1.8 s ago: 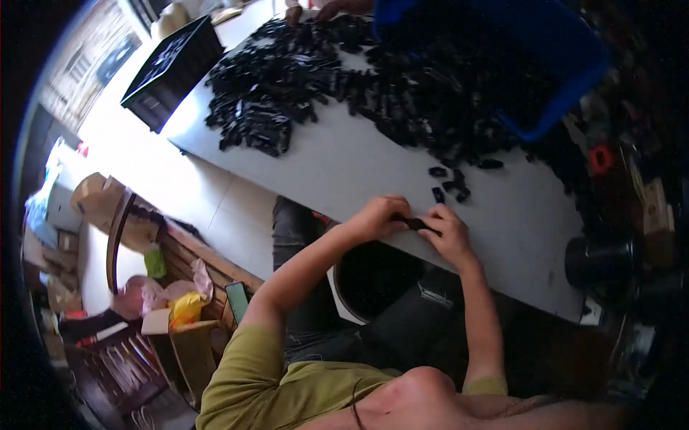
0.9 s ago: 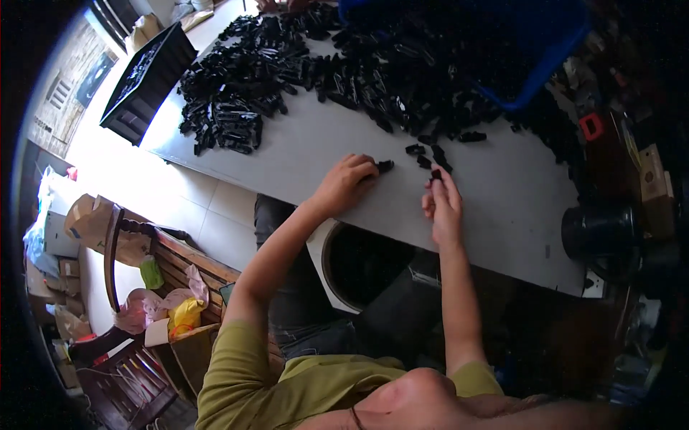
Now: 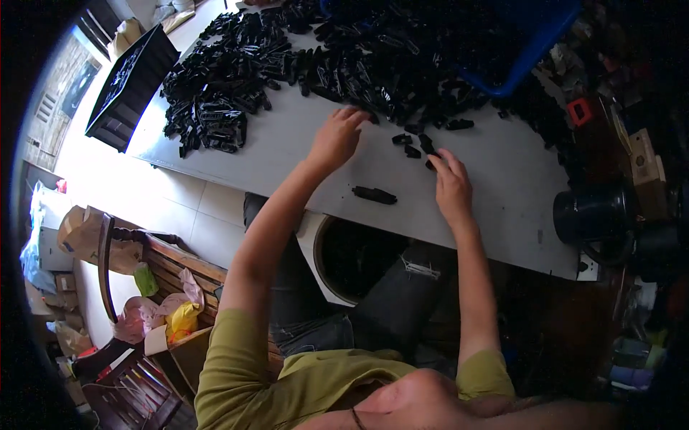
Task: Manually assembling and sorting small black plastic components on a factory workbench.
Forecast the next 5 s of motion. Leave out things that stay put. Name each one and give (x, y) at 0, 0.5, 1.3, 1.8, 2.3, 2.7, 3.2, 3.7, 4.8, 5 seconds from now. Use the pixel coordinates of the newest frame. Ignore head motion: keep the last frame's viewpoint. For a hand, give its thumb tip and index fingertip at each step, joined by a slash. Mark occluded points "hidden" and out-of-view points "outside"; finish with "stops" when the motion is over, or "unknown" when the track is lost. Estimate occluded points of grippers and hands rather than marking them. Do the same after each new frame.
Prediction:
long black plastic part: (368, 116) (366, 154) (374, 183) (375, 188) (384, 205) (384, 205) (384, 205) (384, 205) hidden hidden
long black plastic part: hidden hidden hidden hidden (345, 123) (384, 168) (380, 178) (370, 215) stops
small black plastic clip: (431, 163) (436, 173) (405, 192) hidden hidden hidden hidden hidden hidden hidden
small black plastic clip: (412, 152) (412, 152) (412, 152) (412, 152) (407, 170) (419, 181) (406, 188) hidden hidden hidden
left hand: (359, 134)/(370, 120) (361, 160)/(362, 145) (371, 189)/(375, 176) (373, 190)/(377, 179) (331, 129)/(337, 113) (369, 183)/(372, 176) (371, 189)/(376, 178) (372, 124)/(381, 108) (372, 177)/(379, 161) (377, 183)/(380, 173)
right hand: (437, 169)/(433, 155) (428, 177)/(429, 163) (400, 195)/(402, 181) (393, 193)/(395, 182) (401, 174)/(405, 157) (411, 181)/(418, 167) (396, 196)/(402, 183) (404, 153)/(400, 138) (396, 208)/(403, 194) (405, 198)/(410, 185)

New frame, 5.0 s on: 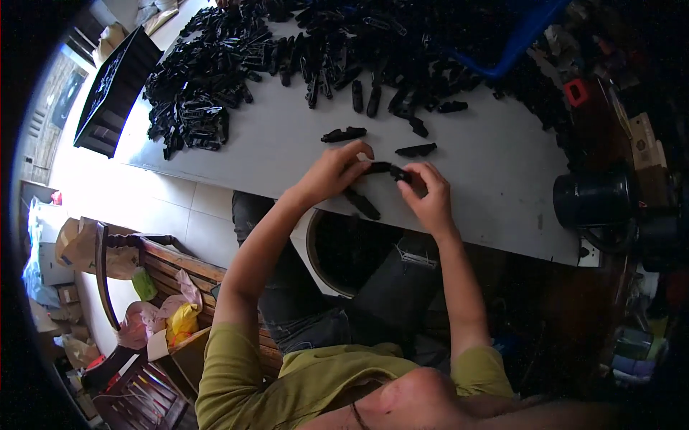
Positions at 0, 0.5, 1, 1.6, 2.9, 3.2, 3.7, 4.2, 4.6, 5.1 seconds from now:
long black plastic part: (376, 168) (368, 177) (382, 207) stops
long black plastic part: (416, 149) (416, 149) (417, 151) (372, 169) (370, 191) stops
long black plastic part: (343, 134) (343, 134) (343, 134) (343, 134) (367, 158) (372, 169) (377, 183) stops
long black plastic part: (374, 101) (374, 101) (374, 101) (374, 101) (374, 101) (374, 101) (379, 116) (372, 152) (369, 159) (364, 156)
long black plastic part: (357, 96) (357, 96) (357, 96) (357, 96) (357, 96) (357, 96) (363, 109) (357, 123) stops
left hand: (367, 172)/(369, 161) (362, 186)/(368, 171) (409, 164)/(416, 145) (363, 177)/(367, 161) (360, 162)/(361, 150) (366, 170)/(369, 158) (359, 125)/(358, 113) (371, 159)/(373, 144) (363, 168)/(364, 155) (361, 165)/(363, 152)
right hand: (397, 186)/(402, 172) (387, 184)/(391, 174) (420, 129)/(428, 118) (413, 163)/(414, 149) (395, 165)/(397, 152) (388, 163)/(392, 152) (406, 130)/(408, 129) (407, 143)/(414, 135) (390, 164)/(392, 149) (375, 165)/(375, 150)

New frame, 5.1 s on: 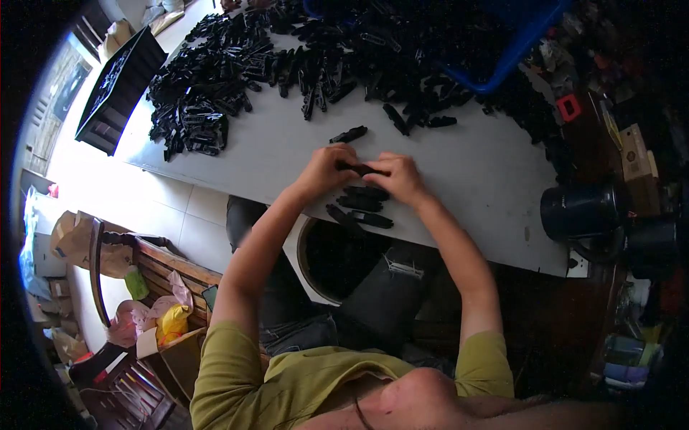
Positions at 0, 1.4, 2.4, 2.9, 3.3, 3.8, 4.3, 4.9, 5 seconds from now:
long black plastic part: (355, 168) (365, 178) hidden hidden hidden hidden hidden hidden hidden
long black plastic part: (348, 134) (359, 156) hidden hidden hidden hidden hidden hidden hidden
left hand: (353, 176)/(355, 164) (352, 166)/(352, 153) (357, 207)/(353, 202) unknown
right hand: (366, 177)/(366, 162) (383, 165)/(380, 151) (434, 120)/(435, 117) stops

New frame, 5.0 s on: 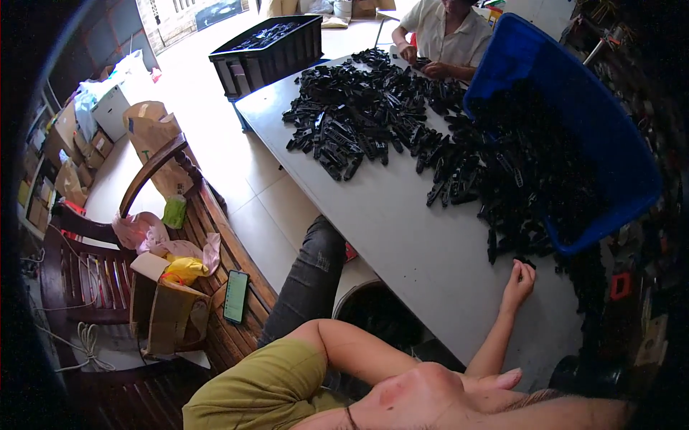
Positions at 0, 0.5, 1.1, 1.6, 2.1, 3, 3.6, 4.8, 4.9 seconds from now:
long black plastic part: hidden hidden hidden hidden hidden hidden (420, 270) (421, 298) (420, 301)
right hand: (517, 263)/(516, 260) (518, 264)/(516, 261) (527, 241)/(539, 233) (547, 253)/(552, 253) (548, 255)/(577, 245) (495, 262)/(507, 255) (465, 303)/(469, 293) (427, 318)/(438, 306) (425, 314)/(435, 303)

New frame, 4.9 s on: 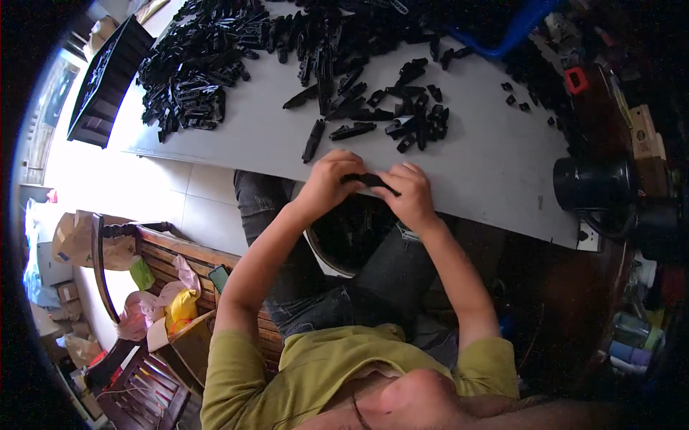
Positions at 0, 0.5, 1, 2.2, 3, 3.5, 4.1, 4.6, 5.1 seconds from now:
long black plastic part: (352, 130) (363, 134) (378, 171) hidden hidden hidden hidden hidden hidden
long black plastic part: (313, 141) (313, 141) (313, 141) (367, 164) (377, 186) (377, 186) hidden hidden hidden
long black plastic part: hidden hidden (373, 116) (373, 116) (374, 116) (364, 161) (373, 180) stops
long black plastic part: hidden hidden hidden (350, 109) (350, 109) (350, 109) (358, 107) (372, 155) (379, 160)
left hand: (358, 186)/(361, 169) (351, 144)/(352, 130) (358, 172)/(373, 159) (354, 173)/(363, 156) (369, 128)/(369, 116) (357, 174)/(356, 159) (354, 117)/(349, 104) (360, 162)/(364, 150) (365, 165)/(369, 151)
right hand: (379, 188)/(381, 171) (409, 152)/(400, 140) (394, 178)/(398, 165) (405, 153)/(407, 135) (398, 124)/(386, 111) (394, 172)/(397, 158) (404, 145)/(408, 129) (400, 162)/(402, 148) (410, 170)/(411, 156)

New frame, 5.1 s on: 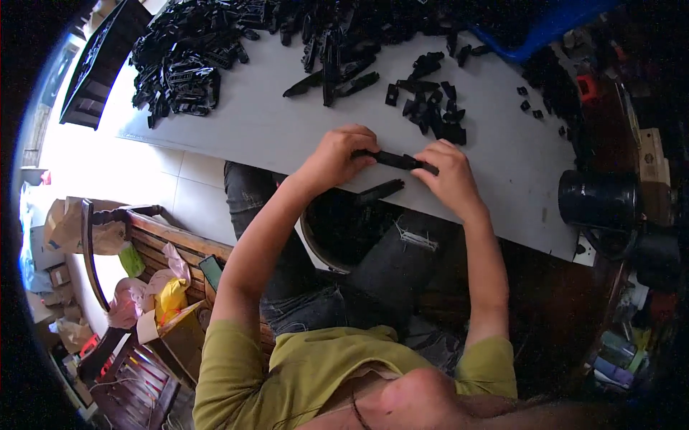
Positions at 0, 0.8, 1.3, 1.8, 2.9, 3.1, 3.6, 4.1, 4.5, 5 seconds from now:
long black plastic part: (358, 84) (367, 146) (376, 159) (374, 167) hidden hidden hidden hidden hidden hidden
long black plastic part: hidden hidden hidden (347, 124) (379, 159) (382, 157) (380, 154) (373, 166) stops
long black plastic part: (303, 85) (303, 85) (303, 85) (303, 85) (303, 85) (303, 85) (303, 85) (306, 93) (370, 138) (370, 142)
left hand: (370, 162)/(375, 148) (366, 151)/(369, 139) (368, 158)/(373, 139) (344, 135)/(343, 116) (373, 167)/(376, 148) (374, 165)/(376, 148) (374, 164)/(379, 139) (309, 100)/(307, 79) (361, 137)/(365, 124) (366, 148)/(367, 135)
right hand: (417, 171)/(419, 157) (393, 146)/(396, 132) (393, 172)/(400, 158) (436, 138)/(441, 127) (407, 171)/(408, 154) (409, 170)/(410, 152) (388, 166)/(389, 148) (404, 127)/(402, 111) (396, 137)/(396, 119) (391, 155)/(397, 139)

